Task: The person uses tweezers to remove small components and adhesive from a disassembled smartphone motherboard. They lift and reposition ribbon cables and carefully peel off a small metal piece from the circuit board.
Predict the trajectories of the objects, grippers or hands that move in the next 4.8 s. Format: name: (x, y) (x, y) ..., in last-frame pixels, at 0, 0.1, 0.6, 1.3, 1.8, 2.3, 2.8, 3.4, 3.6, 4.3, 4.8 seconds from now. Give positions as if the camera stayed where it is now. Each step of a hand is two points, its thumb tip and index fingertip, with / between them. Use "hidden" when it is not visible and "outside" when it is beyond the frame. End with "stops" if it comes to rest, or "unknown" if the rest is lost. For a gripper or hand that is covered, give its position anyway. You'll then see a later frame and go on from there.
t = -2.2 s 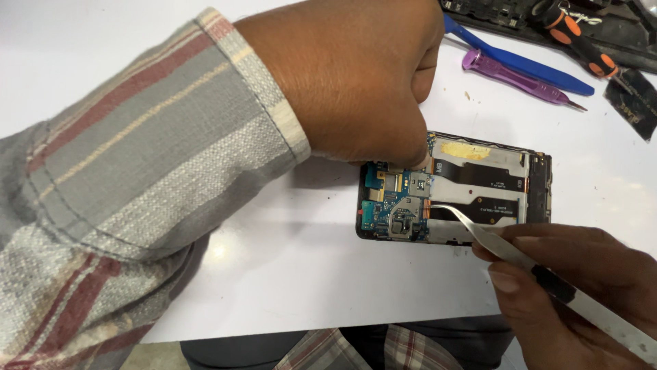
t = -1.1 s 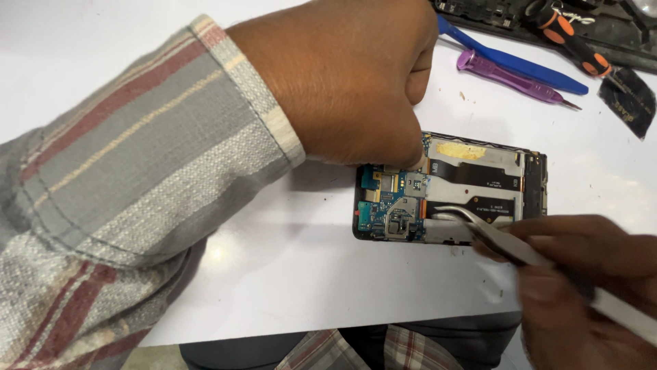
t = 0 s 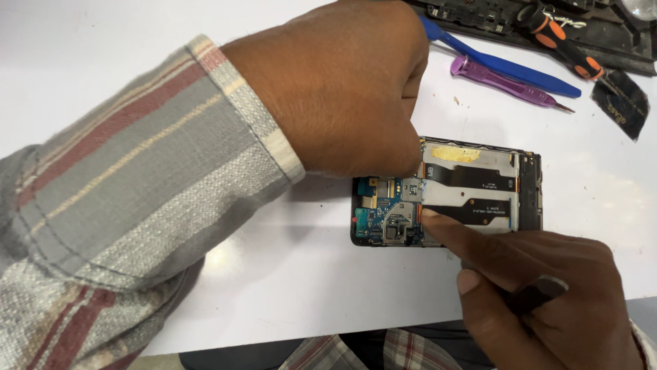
disassembled smartphone: (447, 193) (446, 194) (447, 193) (447, 192) (445, 193) (443, 193) (437, 190) (437, 188) (433, 186) (452, 153) (444, 140)
curved metal tweezers with black grip: (532, 297) (525, 299) (525, 291) (509, 289) (499, 287) (472, 280) (462, 265) (452, 267) (451, 256) (544, 156) (476, 221)
left hand: (389, 160)/(367, 145) (386, 161)/(366, 144) (379, 158)/(365, 144) (376, 155)/(360, 150) (377, 157)/(363, 148) (390, 170)/(365, 136) (392, 170)/(363, 133) (386, 166)/(366, 128) (382, 164)/(361, 121) (383, 153)/(404, 73) (381, 201)/(415, 77)
right hand: (472, 275)/(444, 223) (478, 280)/(446, 226) (469, 272)/(440, 223) (521, 227)/(487, 207) (490, 268)/(426, 221) (452, 252)/(411, 220) (435, 241)/(409, 208) (434, 223)/(408, 207) (444, 234)/(412, 205) (498, 126)/(498, 95) (454, 199)/(421, 170)

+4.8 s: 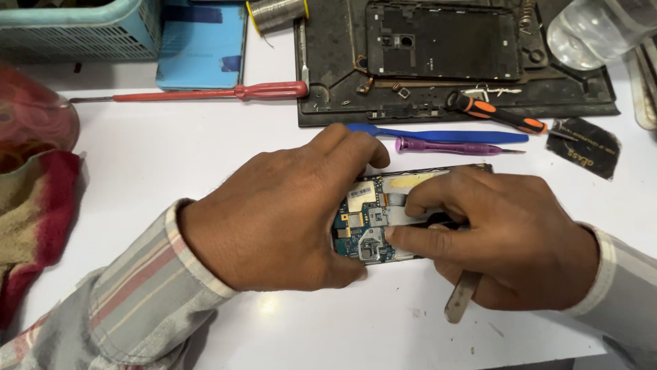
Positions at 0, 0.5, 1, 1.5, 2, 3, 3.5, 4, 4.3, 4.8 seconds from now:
disassembled smartphone: (411, 214) (404, 222) (403, 225) (410, 224) (420, 225) (446, 226) (377, 62) (326, 52) (324, 49) (319, 45)
curved metal tweezers with black grip: (465, 286) (505, 248) (510, 233) (467, 351) (454, 327) (636, 206) (587, 11) (504, 165) (501, 166) (499, 163)
left hand: (360, 278)/(375, 162) (333, 266)/(369, 167) (345, 261)/(367, 194) (354, 260)/(363, 190) (355, 263)/(369, 187) (382, 276)/(381, 183) (366, 141)/(370, 97) (351, 137)/(343, 95) (356, 139)/(343, 90) (354, 141)/(332, 77)
right hand: (446, 261)/(399, 241) (472, 203)/(434, 189) (447, 198)/(438, 175) (432, 303)/(414, 278) (421, 281)/(413, 260) (545, 190)/(536, 176) outside/(487, 1) (430, 176)/(425, 156) (426, 174)/(425, 167) (418, 176)/(420, 161)

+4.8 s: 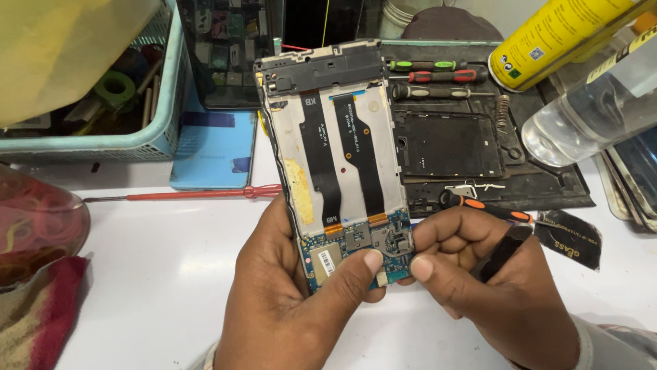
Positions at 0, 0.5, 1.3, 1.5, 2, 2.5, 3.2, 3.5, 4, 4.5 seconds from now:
disassembled smartphone: (337, 168) (326, 168) (312, 177) (315, 177) (324, 177) (322, 179) (323, 184) stops
curved metal tweezers with black grip: (499, 257) (489, 248) (474, 264) (481, 263) (482, 263) (482, 264) stops
left hand: (371, 255)/(347, 190) (362, 239)/(347, 192) (361, 253)/(350, 201) (369, 256)/(348, 200) (375, 268)/(355, 204) (373, 267)/(354, 204) (372, 262)/(355, 210) (374, 262)/(356, 208) (375, 269)/(355, 212) (373, 265)/(357, 215)
right hand: (424, 267)/(424, 248) (447, 260)/(419, 233) (445, 233)/(420, 242) (431, 263)/(423, 248) (426, 268)/(426, 252) (425, 267)/(418, 256) (430, 261)/(423, 268) (435, 257)/(423, 264) (429, 270)/(428, 267) (435, 263)/(427, 269)

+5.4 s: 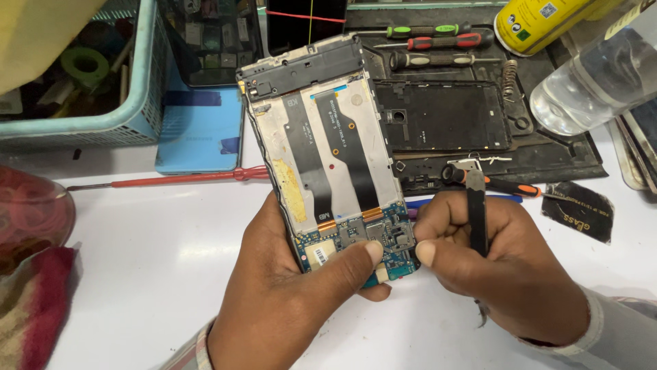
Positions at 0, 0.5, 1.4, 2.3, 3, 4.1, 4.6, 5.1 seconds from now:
disassembled smartphone: (330, 164) (331, 166) (330, 162) (325, 166) (336, 175) (345, 179) (341, 176) (342, 173)
curved metal tweezers with black grip: (478, 243) (475, 243) (471, 244) (476, 244) (480, 246) (468, 255) (462, 255) (460, 257)
left hand: (373, 246)/(356, 187) (375, 250)/(355, 186) (379, 253)/(356, 189) (376, 245)/(355, 194) (380, 248)/(364, 195) (377, 233)/(373, 190) (377, 237)/(369, 201) (382, 237)/(372, 199)
right hand: (427, 256)/(428, 246) (420, 259)/(426, 251) (422, 264)/(427, 251) (424, 264)/(427, 247) (435, 249)/(433, 248) (424, 267)/(403, 250) (419, 262)/(403, 247) (417, 267)/(407, 253)

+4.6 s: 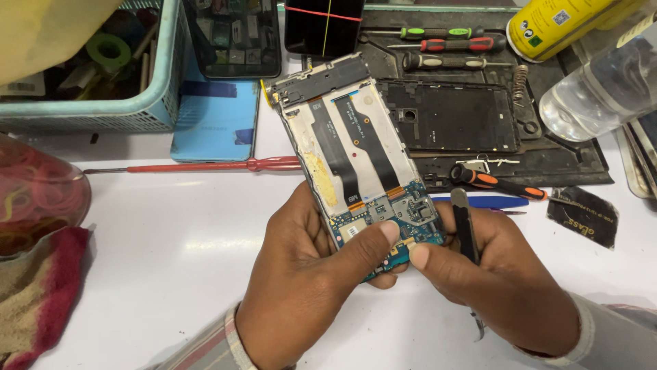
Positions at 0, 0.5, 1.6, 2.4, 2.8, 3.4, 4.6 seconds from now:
disassembled smartphone: (352, 170) (353, 167) (359, 176) (456, 212) (443, 207) (331, 183) (305, 168)
curved metal tweezers with black grip: (468, 252) (465, 254) (519, 249) (565, 231) (556, 218) (514, 261) hidden
blue plastic brush: (443, 200) (443, 200) (443, 200) (443, 200) (443, 200) (443, 200) (494, 166)
purple precision screwdriver: (498, 212) (498, 212) (498, 212) (498, 212) (498, 212) (498, 212) (542, 160)
left hand: (387, 228)/(379, 194) (393, 228)/(383, 192) (378, 224)/(380, 205) (379, 218)/(372, 247) (369, 202)/(357, 192) (278, 174)/(276, 152) (254, 158)/(251, 139)
right hand: (425, 258)/(409, 244) (423, 262)/(413, 249) (451, 249)/(458, 153) (545, 189)/(517, 209) (533, 177)/(493, 183) (437, 263)/(432, 207) (521, 180)/(527, 148)

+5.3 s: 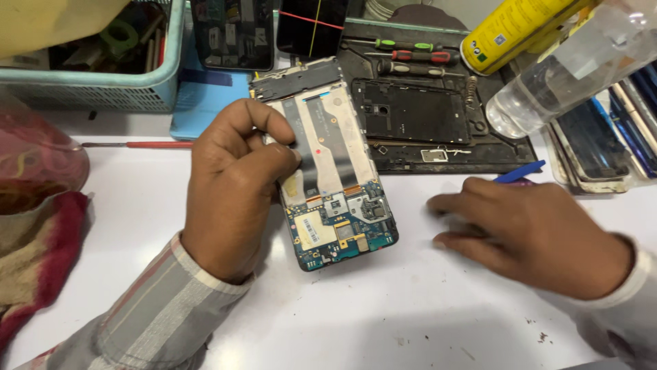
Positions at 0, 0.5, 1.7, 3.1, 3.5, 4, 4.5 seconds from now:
disassembled smartphone: (323, 164) (348, 170) (332, 253) (351, 264) (350, 272) stops
curved metal tweezers with black grip: hidden (463, 189) (414, 225) (407, 120) (434, 192) (433, 206) (484, 208)
small phone camera module: hidden hidden (381, 152) (377, 151) (371, 193) (370, 209) (415, 231)
left hand: (291, 157)/(287, 137) (317, 161)/(313, 130) (302, 172)/(311, 182) (300, 227)/(277, 236) (379, 206)/(369, 204) (365, 201)/(358, 211) (410, 226)/(394, 238)
right hand: (446, 246)/(436, 210) (421, 201)/(404, 198) (370, 246)/(369, 244) (384, 151)/(401, 151) (385, 213)/(393, 196) (376, 223)/(386, 210) (428, 222)/(422, 210)

